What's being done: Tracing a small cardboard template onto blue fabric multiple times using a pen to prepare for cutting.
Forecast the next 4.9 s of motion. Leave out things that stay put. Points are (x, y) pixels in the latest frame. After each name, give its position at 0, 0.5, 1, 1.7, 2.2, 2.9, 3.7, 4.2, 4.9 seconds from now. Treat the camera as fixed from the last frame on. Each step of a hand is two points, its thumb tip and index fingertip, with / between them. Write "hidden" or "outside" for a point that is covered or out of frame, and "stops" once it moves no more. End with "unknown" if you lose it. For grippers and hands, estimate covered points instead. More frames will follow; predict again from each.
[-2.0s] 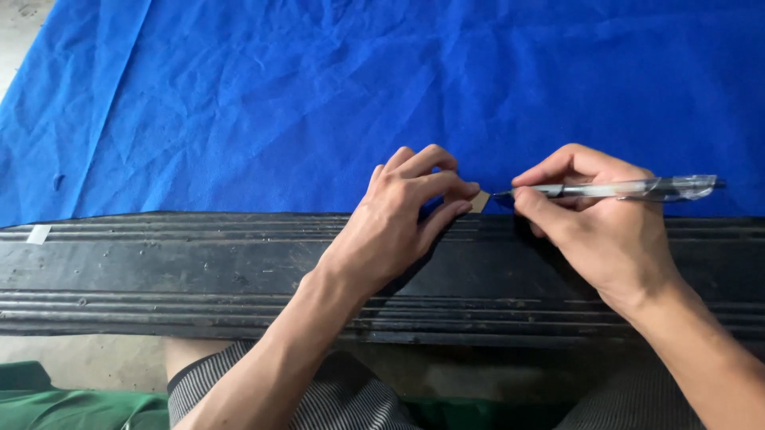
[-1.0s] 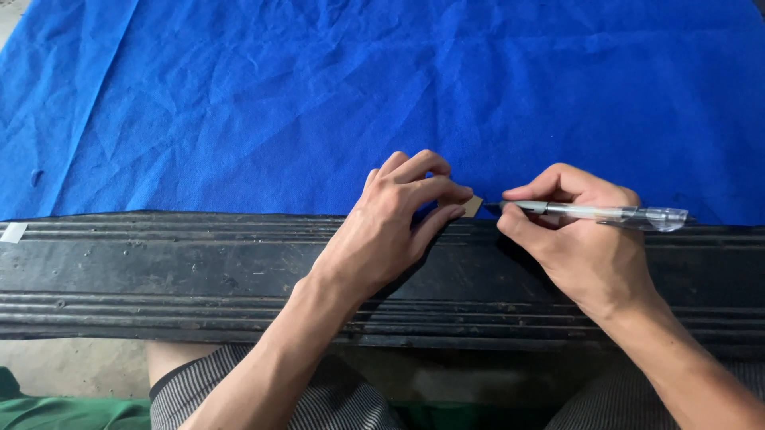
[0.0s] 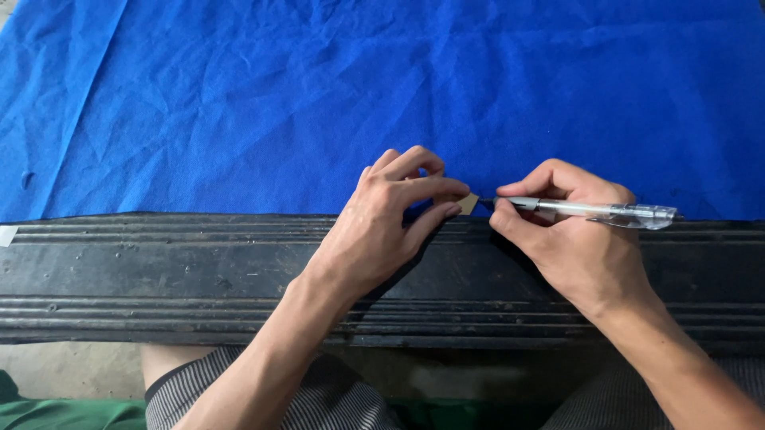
clear ballpoint pen: (578, 209) (578, 213) (576, 214) (571, 229) stops
right hand: (495, 204)/(504, 205) (494, 205)/(505, 210) (494, 205)/(505, 210) (493, 208)/(506, 218) (494, 208)/(508, 219) (489, 212)/(506, 223) (497, 201)/(512, 221) (490, 213)/(504, 228) (488, 210)/(504, 225)

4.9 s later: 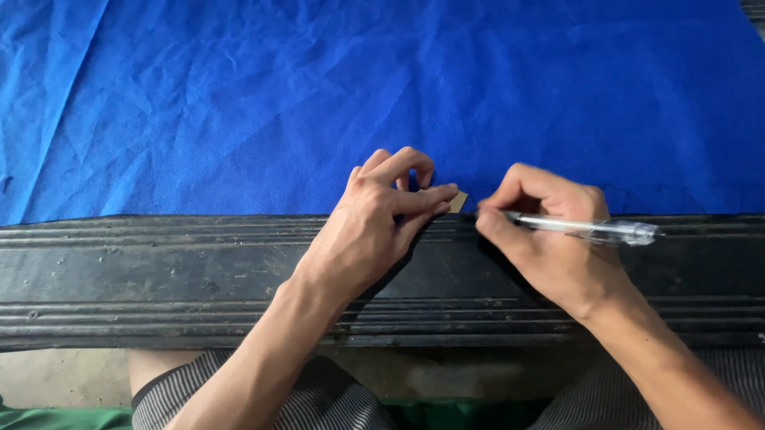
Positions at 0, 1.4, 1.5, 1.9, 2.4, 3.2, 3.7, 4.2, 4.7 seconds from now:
clear ballpoint pen: (564, 225) (567, 204) (566, 190) (556, 168) (546, 172) (545, 176) (557, 174) (544, 178) (546, 174)
right hand: (476, 208)/(493, 223) (492, 195)/(501, 216) (490, 187)/(498, 207) (476, 185)/(482, 180) (467, 186)/(472, 180) (468, 189)/(475, 183) (473, 182)/(491, 189) (466, 186)/(474, 182) (468, 183)/(474, 180)

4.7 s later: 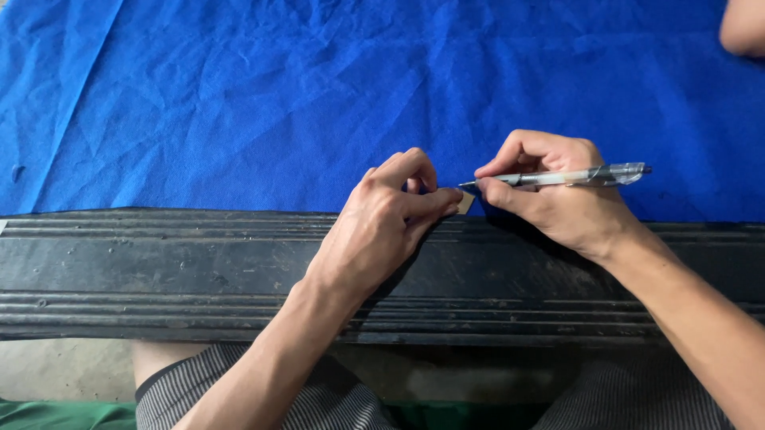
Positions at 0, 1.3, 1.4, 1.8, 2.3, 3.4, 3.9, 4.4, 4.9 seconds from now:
clear ballpoint pen: (553, 178) (568, 164) (562, 166) (558, 175) (567, 174) (563, 176) (553, 182) (560, 183) (547, 188)
right hand: (476, 185)/(482, 182) (489, 171)/(494, 181) (487, 171)/(492, 183) (479, 183)/(487, 185) (485, 181)/(499, 190) (478, 182)/(497, 191) (474, 185)/(483, 188) (480, 182)/(492, 191) (472, 187)/(478, 188)

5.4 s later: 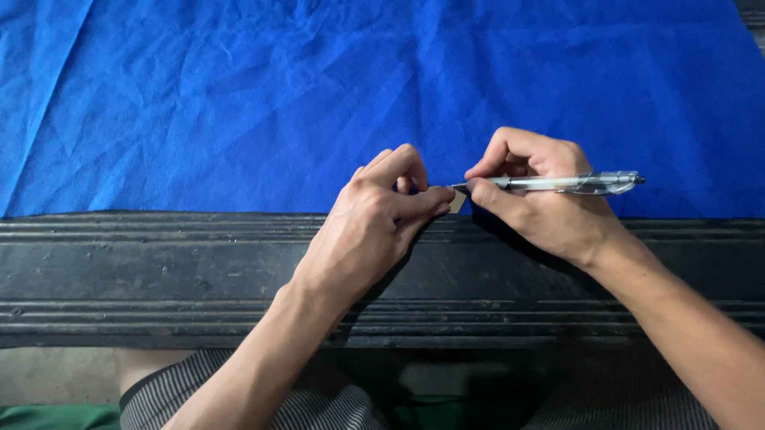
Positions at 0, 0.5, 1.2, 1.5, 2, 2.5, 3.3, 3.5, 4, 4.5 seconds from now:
clear ballpoint pen: (546, 184) (549, 181) (552, 173) (552, 174) (556, 171) (559, 163) (536, 190) (539, 185) (537, 114) (518, 112)
left hand: (450, 205)/(463, 200) (451, 202)/(460, 201) (450, 205)/(459, 199) (449, 203)/(459, 199) (452, 205)/(462, 201) (453, 205)/(461, 201) (444, 192)/(440, 192) stops
right hand: (469, 184)/(479, 187) (468, 182)/(477, 186) (470, 184)/(483, 186) (469, 183)/(484, 186) (471, 181)/(486, 187) (488, 149)/(464, 147) (455, 198)/(453, 192) (457, 195)/(456, 190) (455, 134)/(463, 144) (441, 131)/(454, 146)

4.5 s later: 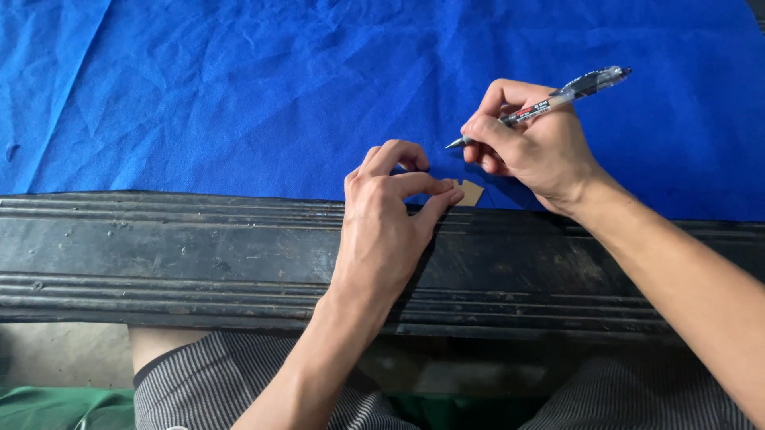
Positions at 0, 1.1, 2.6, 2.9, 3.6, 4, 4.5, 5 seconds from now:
clear ballpoint pen: (539, 107) (520, 123) (514, 127) (518, 125) (527, 122) (524, 122) (528, 117) (701, 73)
right hand: (461, 124)/(474, 139) (449, 157)/(458, 161) (442, 161)/(459, 166) (442, 160)/(463, 164) (450, 155)/(473, 163) (447, 160)/(468, 166) (454, 157)/(480, 162) (531, 100)/(553, 118)

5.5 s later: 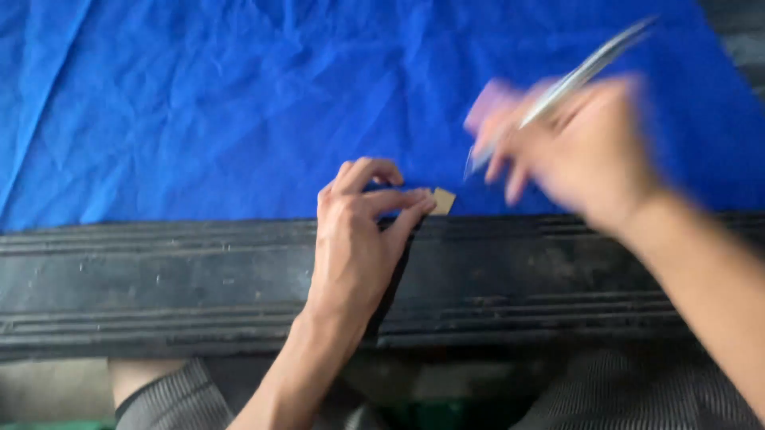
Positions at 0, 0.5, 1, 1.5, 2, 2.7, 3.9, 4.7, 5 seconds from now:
clear ballpoint pen: (559, 91) (599, 53) (543, 100) (524, 133) (522, 123) (487, 130) (487, 131) (566, 95) (568, 112)
right hand: (480, 115)/(477, 128) (494, 66)/(482, 60) (468, 107)/(471, 122) (452, 137)/(439, 127) (447, 127)/(460, 164) (416, 147)/(432, 172) (416, 150)/(440, 174) (493, 91)/(499, 131) (495, 98)/(498, 137)

